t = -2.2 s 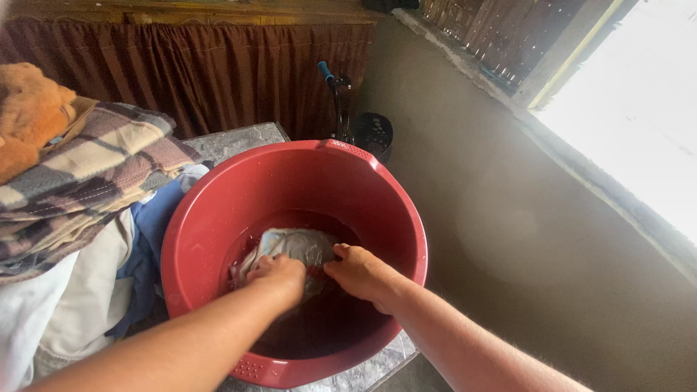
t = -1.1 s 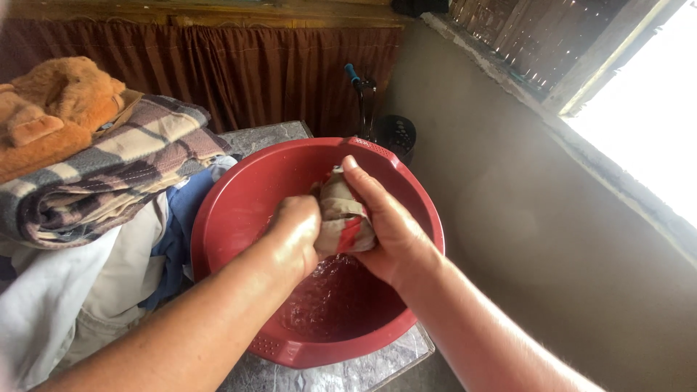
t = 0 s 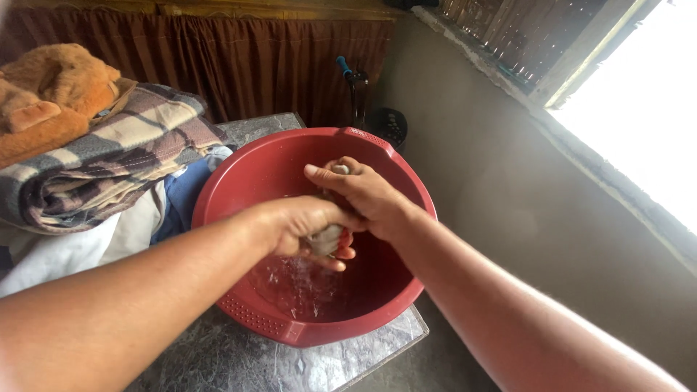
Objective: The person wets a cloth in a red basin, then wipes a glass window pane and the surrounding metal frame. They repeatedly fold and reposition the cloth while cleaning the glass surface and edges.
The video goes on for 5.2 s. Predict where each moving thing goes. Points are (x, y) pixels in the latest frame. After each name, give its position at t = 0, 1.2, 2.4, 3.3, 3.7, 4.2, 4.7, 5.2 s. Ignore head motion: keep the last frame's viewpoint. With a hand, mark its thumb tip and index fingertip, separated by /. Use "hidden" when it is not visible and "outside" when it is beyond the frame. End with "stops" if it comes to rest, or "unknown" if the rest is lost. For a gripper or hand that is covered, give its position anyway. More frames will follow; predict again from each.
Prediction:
white and red patterned cloth: (330, 229) (362, 257) (308, 216) (413, 122) (663, 242) outside hidden hidden
left hand: (364, 225)/(359, 233) (380, 269)/(372, 281) (317, 248)/(298, 256) (423, 169)/(392, 160) (690, 294)/(647, 274) outside outside unknown
right hand: (314, 168)/(321, 177) (340, 190)/(346, 224) (574, 160)/(559, 135) outside/(675, 181) outside outside unknown

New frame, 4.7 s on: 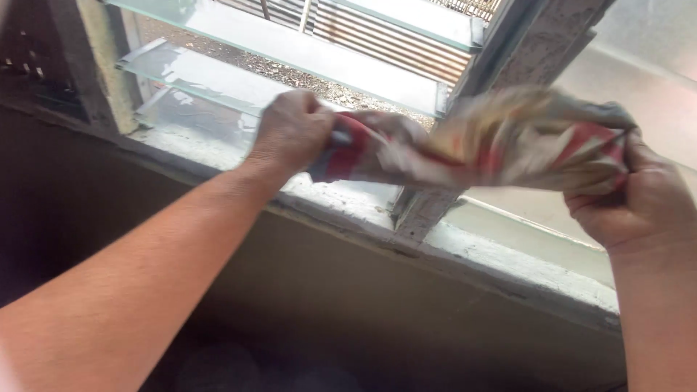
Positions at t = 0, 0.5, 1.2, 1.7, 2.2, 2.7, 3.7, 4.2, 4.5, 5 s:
white and red patterned cloth: (474, 147) (562, 222) (429, 191) (402, 175) (405, 190) (360, 181) (415, 198) (419, 197) (432, 203) (421, 202)
left hand: (329, 122)/(327, 135) (531, 181)/(528, 203) (460, 111)/(472, 141) (382, 124)/(366, 98) (414, 167)/(423, 137) (344, 126)/(347, 106) (346, 150)/(351, 100) (346, 151)/(351, 101) (351, 149)/(352, 102) (350, 152)/(350, 97)
right hand: (625, 126)/(597, 117) (646, 61)/(614, 85) (460, 175)/(449, 181) (475, 149)/(467, 140) (419, 158)/(439, 140) (347, 128)/(367, 108) (437, 181)/(456, 161) (444, 170)/(460, 157) (452, 150)/(458, 150) (417, 142)/(440, 135)

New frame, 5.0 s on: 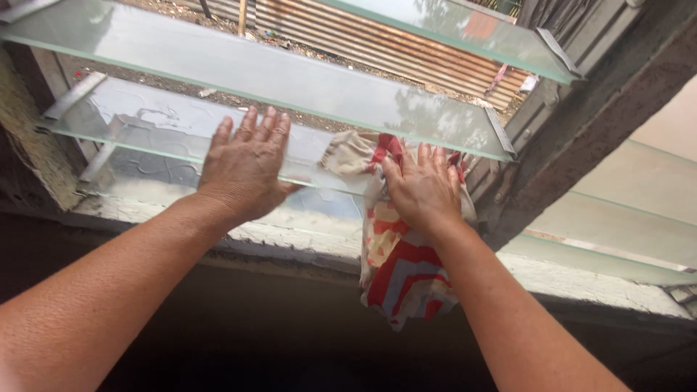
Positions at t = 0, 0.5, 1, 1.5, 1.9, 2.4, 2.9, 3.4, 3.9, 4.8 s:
white and red patterned cloth: (397, 223) (283, 215) (228, 202) (208, 194) (197, 189) (182, 197) (181, 192) (345, 213) (340, 224) (294, 206)
left hand: (304, 185)/(287, 116) (230, 167)/(233, 143) (142, 165)/(111, 117) (114, 157)/(71, 114) (109, 157)/(48, 107) (81, 146)/(48, 107) (73, 144)/(51, 107) (88, 154)/(70, 126) (178, 147)/(164, 115) (221, 158)/(167, 88)
right hand: (380, 159)/(401, 139) (253, 159)/(252, 127) (139, 140)/(167, 97) (136, 117)/(129, 97) (125, 110)/(128, 99) (121, 121)/(131, 99) (108, 102)/(134, 72) (350, 147)/(356, 130) (316, 167)/(306, 141) (237, 123)/(249, 97)

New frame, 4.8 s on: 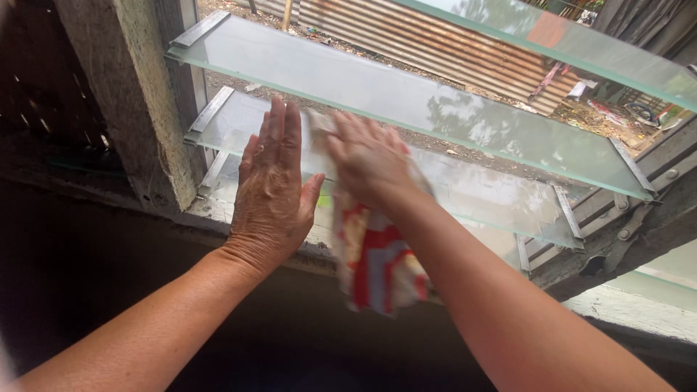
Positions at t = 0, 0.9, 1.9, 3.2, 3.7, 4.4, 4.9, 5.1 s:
white and red patterned cloth: (376, 223) (440, 245) (475, 249) (539, 267) (530, 271) (525, 266) stops
left hand: (322, 176)/(288, 108) (371, 173)/(352, 133) (357, 176)/(347, 138) (354, 175)/(343, 132) stops
right hand: (329, 139)/(337, 111) (404, 167)/(418, 135) (490, 207)/(498, 167) (549, 213)/(558, 188) (549, 204)/(552, 184) (548, 184)/(539, 187) (543, 183)/(539, 182) (538, 218)/(547, 198)

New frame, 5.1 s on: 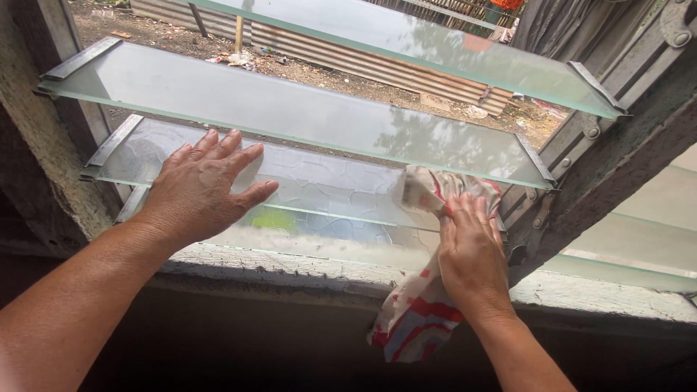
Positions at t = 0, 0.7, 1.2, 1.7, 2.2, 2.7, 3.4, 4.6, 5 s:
white and red patterned cloth: (438, 261) (440, 255) (456, 276) (448, 263) (419, 309) (357, 312) (309, 263) (374, 262) (381, 259)
left hand: (270, 189)/(258, 149) (273, 189)/(258, 150) (270, 189)/(256, 151) (312, 203)/(313, 200) (340, 312)/(347, 291) (290, 233)/(281, 232) (302, 213)/(288, 201) (347, 251)/(333, 214) (356, 243)/(338, 211)
right hand: (444, 212)/(451, 192) (458, 224)/(464, 199) (472, 226)/(471, 215) (508, 216)/(472, 205) (509, 294)/(486, 281) (473, 290)/(458, 282) (309, 227)/(323, 206) (393, 254)/(403, 222) (405, 232)/(426, 209)

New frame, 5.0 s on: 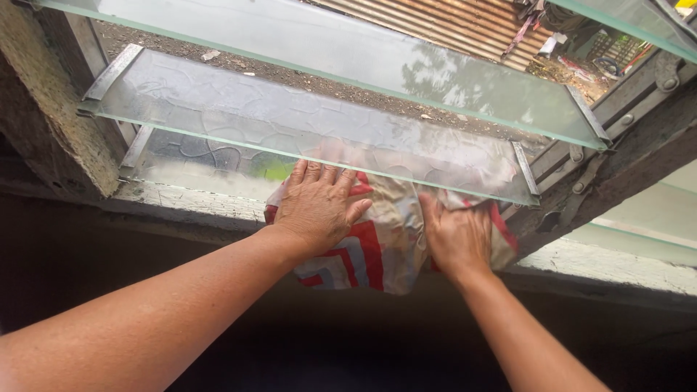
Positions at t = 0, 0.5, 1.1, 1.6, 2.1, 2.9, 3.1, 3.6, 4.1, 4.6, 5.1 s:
white and red patterned cloth: (392, 223) (392, 230) (374, 228) (398, 233) (395, 230) (387, 229) (352, 229) (213, 204) (190, 190) (184, 190) (183, 196)
left hand: (369, 204)/(352, 168) (371, 206)/(353, 168) (373, 209)/(359, 171) (373, 212)/(361, 170) (375, 210)/(362, 170) (364, 216)/(352, 180) (316, 200)/(312, 168) (153, 203)/(144, 159) (141, 221)/(111, 155) (141, 217)/(106, 154) (137, 214)/(123, 171)
right hand: (421, 197)/(446, 175) (417, 201)/(430, 198) (389, 197)/(402, 180) (436, 231)/(468, 204) (435, 223)/(468, 194) (410, 212)/(430, 186) (367, 210)/(394, 178) (177, 184)/(160, 154) (133, 165)/(122, 144) (128, 162)/(125, 153) (132, 147)/(130, 141)

